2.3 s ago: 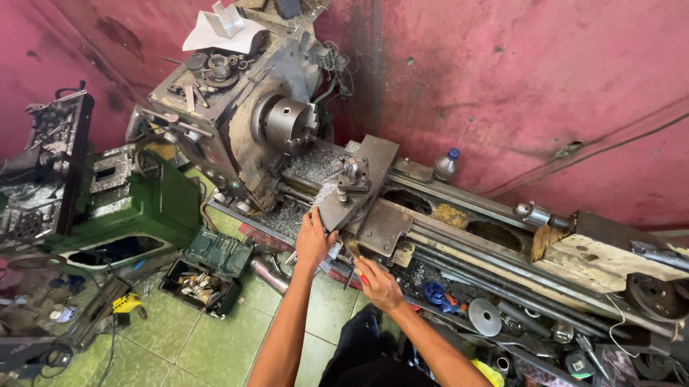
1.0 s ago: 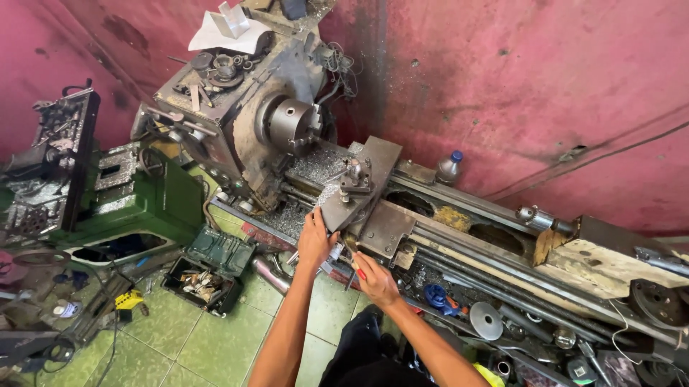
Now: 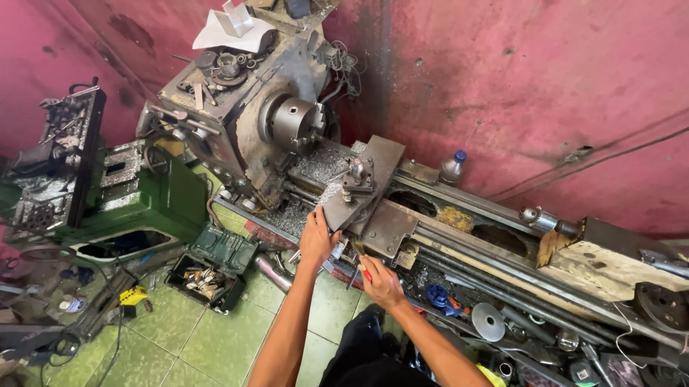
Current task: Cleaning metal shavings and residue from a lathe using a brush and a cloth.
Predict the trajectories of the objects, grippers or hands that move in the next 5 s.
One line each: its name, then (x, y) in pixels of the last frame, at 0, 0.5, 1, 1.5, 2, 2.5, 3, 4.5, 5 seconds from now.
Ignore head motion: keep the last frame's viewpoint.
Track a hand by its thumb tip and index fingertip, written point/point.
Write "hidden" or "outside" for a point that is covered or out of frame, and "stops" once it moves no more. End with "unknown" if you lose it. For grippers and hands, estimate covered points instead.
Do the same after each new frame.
small red-handled brush: (364, 267) (363, 264) (359, 263) (359, 266) (366, 268) (363, 258) (371, 249) (383, 227) (379, 226)
left hand: (342, 234)/(320, 207) (342, 235)/(320, 208) (342, 234)/(321, 207) (342, 234)/(320, 207) (343, 234)/(321, 207) (348, 229)/(329, 202) (354, 219)/(335, 194) stops
right hand: (358, 269)/(358, 259) (357, 266)/(357, 257) (354, 265)/(354, 255) (356, 268)/(355, 257) (361, 268)/(361, 260) (357, 258)/(356, 249) (365, 249)/(364, 240) (376, 232)/(376, 223) (382, 235)/(371, 224)

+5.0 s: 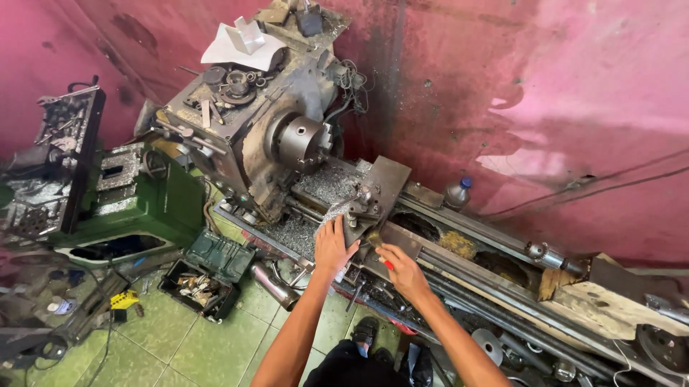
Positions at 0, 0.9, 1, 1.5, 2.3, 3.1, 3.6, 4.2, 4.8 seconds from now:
small red-handled brush: (383, 256) (391, 245) (393, 243) (393, 244) (389, 245) (388, 249) stops
right hand: (386, 265)/(375, 253) (379, 245)/(381, 235) (380, 242)/(384, 232) (379, 245)/(383, 236) stops

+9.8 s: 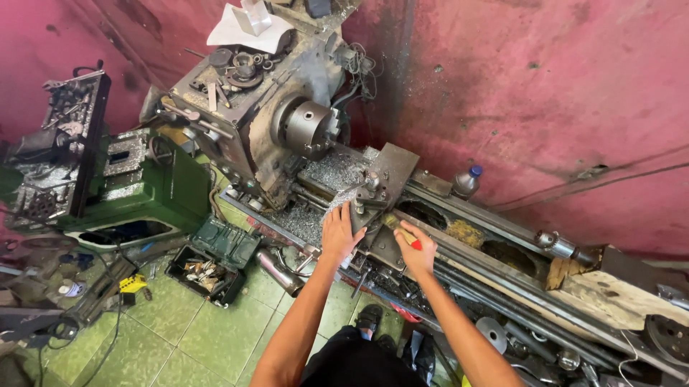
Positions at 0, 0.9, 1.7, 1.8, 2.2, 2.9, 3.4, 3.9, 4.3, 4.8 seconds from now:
small red-handled brush: (406, 234) (401, 245) (407, 244) (405, 245) (407, 245) (405, 245) (407, 246) (408, 247) (401, 247) (405, 243)
right hand: (395, 233)/(398, 224) (386, 246)/(390, 237) (395, 244)/(399, 233) (391, 246)/(395, 236) (392, 247)/(396, 236) (391, 246)/(395, 236) (392, 247)/(396, 237) (394, 247)/(398, 238) (387, 248)/(391, 239) (390, 243)/(395, 233)

